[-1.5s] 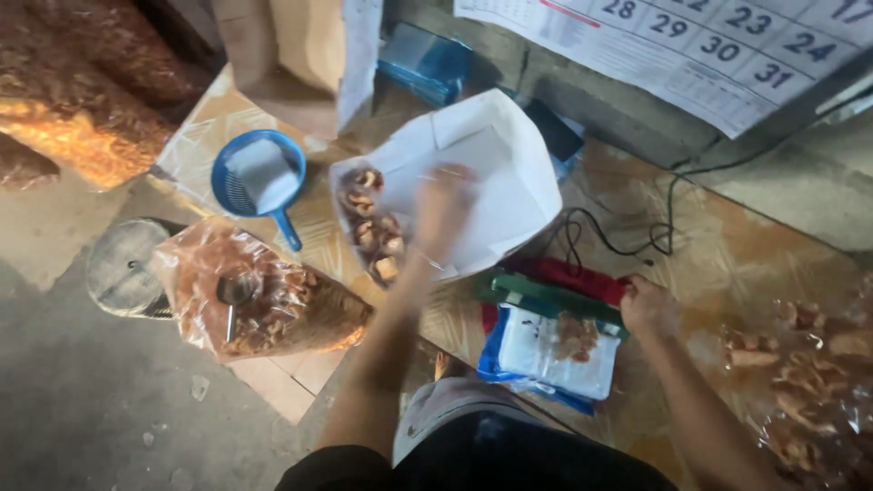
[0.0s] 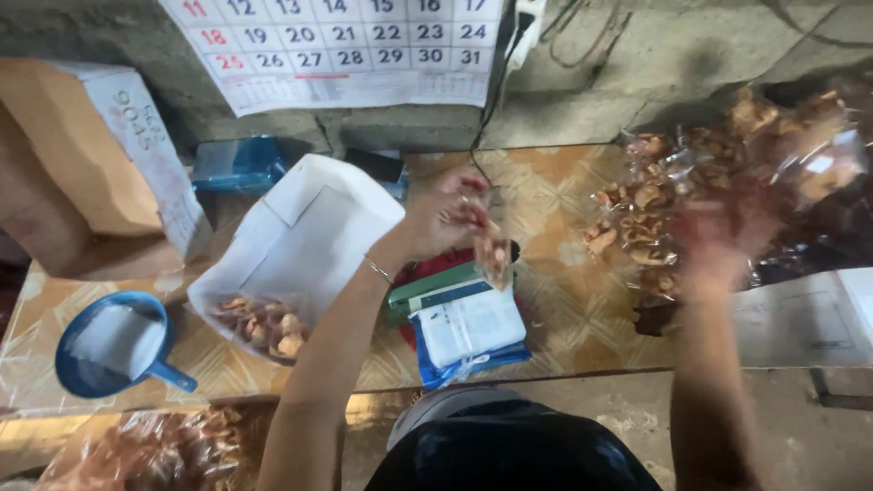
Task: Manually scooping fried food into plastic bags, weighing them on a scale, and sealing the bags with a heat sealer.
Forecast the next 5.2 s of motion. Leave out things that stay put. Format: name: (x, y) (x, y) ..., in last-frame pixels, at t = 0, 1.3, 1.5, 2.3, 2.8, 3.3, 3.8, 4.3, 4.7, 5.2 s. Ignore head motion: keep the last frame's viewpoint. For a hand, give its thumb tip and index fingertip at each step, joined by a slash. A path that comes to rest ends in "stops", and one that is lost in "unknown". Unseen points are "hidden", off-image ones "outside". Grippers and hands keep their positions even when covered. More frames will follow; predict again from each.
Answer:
green heat sealer with black knob: (443, 284) (443, 284) (443, 284) (443, 284) (443, 284) (443, 284) (443, 284) (443, 284) (461, 284) (462, 274)
small clear bag of fried snacks: (492, 254) (519, 286) (519, 291) (489, 269) (496, 283) (483, 302) (491, 314) (485, 316) (479, 305) (471, 295)
left hand: (479, 228)/(484, 223) (518, 335)/(524, 289) (523, 332)/(523, 282) (508, 315)/(505, 283) (501, 329)/(502, 286) (481, 342)/(480, 292) (479, 321)/(479, 315) (461, 303)/(467, 287) (460, 251)/(459, 252) (456, 256)/(462, 258)
right hand: (698, 212)/(741, 208) (536, 283)/(523, 265) (531, 289)/(526, 276) (549, 239)/(562, 247) (544, 254)/(528, 240) (495, 307)/(498, 307) (520, 313)/(516, 307) (495, 294)/(495, 300) (492, 285)/(475, 285) (473, 240)/(477, 243)

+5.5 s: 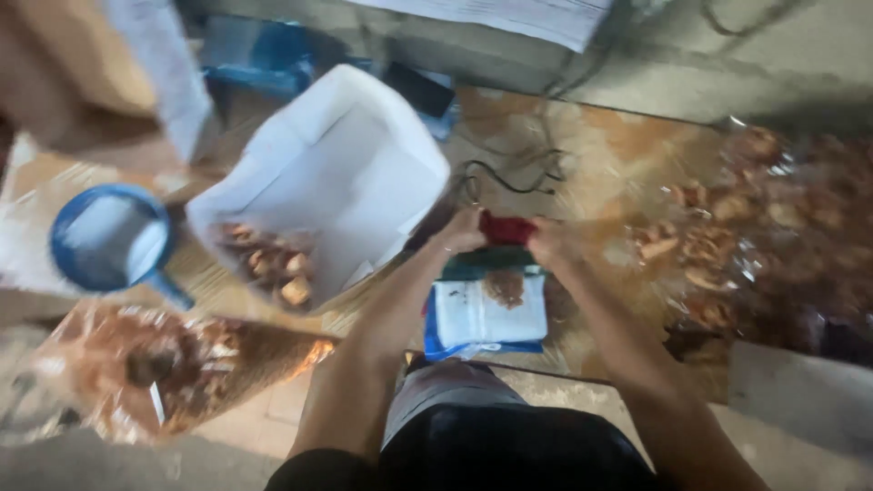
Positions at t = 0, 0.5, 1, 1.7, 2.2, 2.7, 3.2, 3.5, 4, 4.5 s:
green heat sealer with black knob: (488, 259) (473, 254) (479, 294) stops
small clear bag of fried snacks: hidden hidden (261, 265) (448, 299) (525, 280) (540, 296) (543, 267) (554, 284) (564, 309) (563, 315)
left hand: (490, 237)/(494, 221) (303, 233)/(295, 231) (289, 291)/(289, 288) (442, 285)/(441, 277) (531, 296)/(544, 272) (520, 349)/(545, 315) (536, 299)/(531, 244) (546, 348)/(550, 264) (553, 359)/(569, 318) (544, 359)/(557, 317)
right hand: (533, 234)/(531, 226) (543, 216)/(542, 214) (575, 250)/(579, 232) (707, 307)/(700, 311) (534, 278)/(542, 269) (564, 278)/(554, 265) (559, 277)/(566, 270) (587, 284)/(572, 266) (586, 337)/(580, 309) (593, 325)/(586, 312)

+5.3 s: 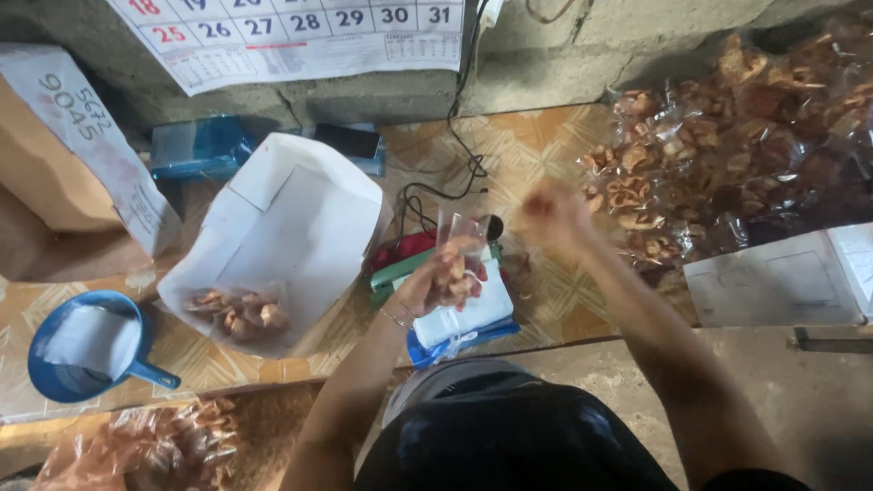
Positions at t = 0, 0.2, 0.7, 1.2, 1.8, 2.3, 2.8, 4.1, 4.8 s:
green heat sealer with black knob: (423, 267) (423, 267) (423, 267) (423, 267) (423, 267) (423, 267) (423, 267) (423, 267) (446, 251)
small clear bag of fried snacks: (458, 267) (451, 270) (470, 271) (472, 266) (476, 273) (470, 277) (468, 279) (470, 303) (463, 274)
left hand: (456, 254)/(481, 242) (433, 250)/(476, 235) (469, 320)/(497, 269) (494, 307)/(470, 295) (493, 292)/(474, 247) (504, 309)/(490, 262) (485, 309)/(489, 269) (450, 295)/(452, 268) (452, 241)/(448, 234)
right hand: (523, 221)/(525, 218) (524, 274)/(518, 291) (547, 232)/(533, 214) (500, 256)/(507, 247) (494, 253)/(498, 254) (500, 259)/(493, 253) (506, 283)/(500, 281) (480, 276)/(480, 278) (480, 240)/(482, 232)

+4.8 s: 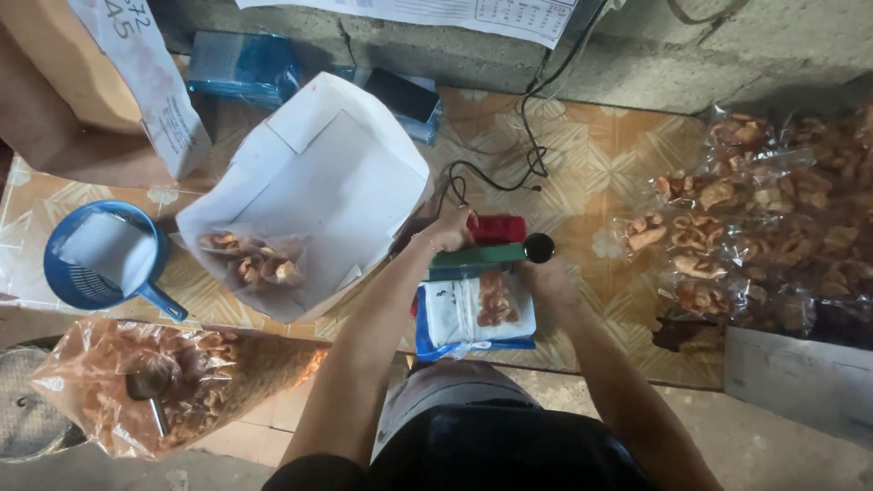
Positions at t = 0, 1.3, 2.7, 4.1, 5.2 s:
green heat sealer with black knob: (477, 256) (456, 254) (463, 262) stops
small clear bag of fried snacks: hidden hidden (529, 307) (541, 281) (493, 294)
left hand: (484, 234)/(481, 224) (294, 265)/(284, 247) (522, 273)/(526, 246) (525, 323)/(539, 225) (473, 301)/(468, 290)
right hand: (516, 251)/(522, 244) (521, 202)/(518, 199) (545, 306)/(555, 283) (574, 287)/(565, 284) (519, 307)/(524, 312)

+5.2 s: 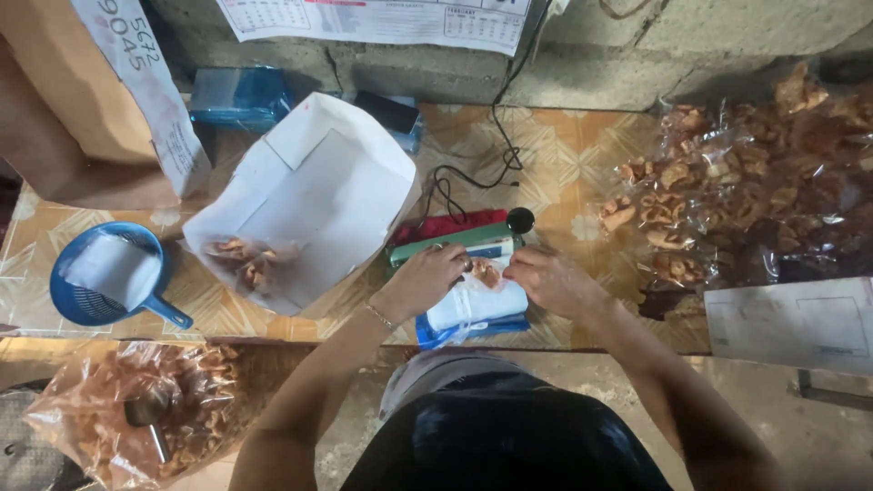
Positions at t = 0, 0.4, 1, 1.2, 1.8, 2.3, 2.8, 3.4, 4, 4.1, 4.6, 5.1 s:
small clear bag of fried snacks: (484, 273) (497, 301) (484, 280) (482, 271) (481, 267) (481, 267) (481, 267) (465, 277) hidden hidden hidden hidden
small clear bag of fried snacks: hidden hidden hidden hidden hidden hidden hidden (339, 216) (525, 240) (505, 207) (525, 246) (513, 262)
left hand: (466, 283)/(461, 272) (473, 297)/(475, 279) (455, 233)/(451, 217) (464, 222)/(468, 220) (467, 244)/(468, 220) (376, 211)/(367, 204) (259, 276)/(256, 281) (355, 226)/(341, 218) (513, 219)/(517, 184) (491, 224)/(501, 186) (506, 288)/(525, 224) (513, 313)/(527, 255)
right hand: (509, 279)/(514, 284) (522, 296)/(530, 279) (489, 263)/(481, 257) (490, 240)/(484, 244) (499, 218)/(488, 204) (508, 217)/(499, 200) (504, 197)/(504, 189) (456, 274)/(473, 264) (526, 246)/(525, 215) (518, 223)/(522, 210) (559, 269)/(522, 223) (539, 263)/(532, 263)

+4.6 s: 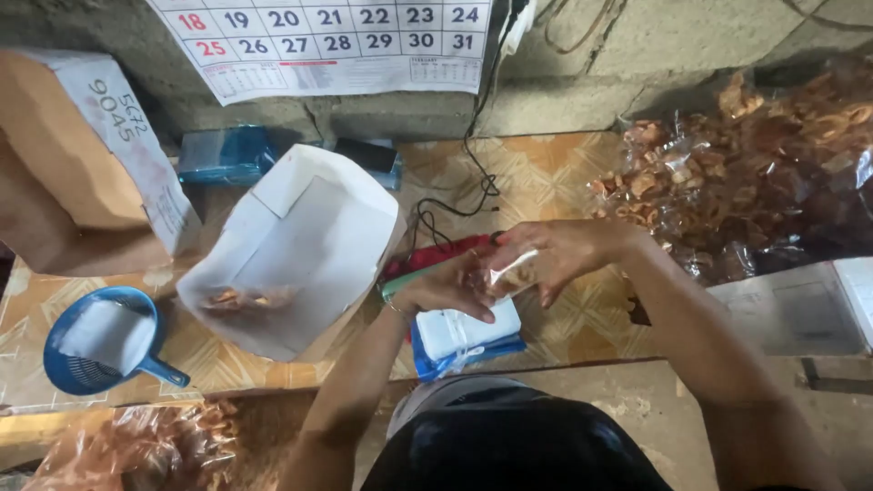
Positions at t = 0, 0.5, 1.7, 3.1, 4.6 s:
green heat sealer with black knob: (428, 280) (428, 280) (428, 280) (452, 277) (437, 284)
small clear bag of fried snacks: (507, 274) (498, 291) (487, 328) (476, 307) (470, 303)
left hand: (493, 317)/(504, 253) (502, 341)/(509, 283) (461, 310)/(460, 290) (443, 268)/(444, 245) (373, 258)/(369, 255)
right hand: (539, 292)/(500, 252) (519, 289)/(513, 290) (499, 296)/(498, 295) (487, 249)/(477, 239) (459, 310)/(471, 299)

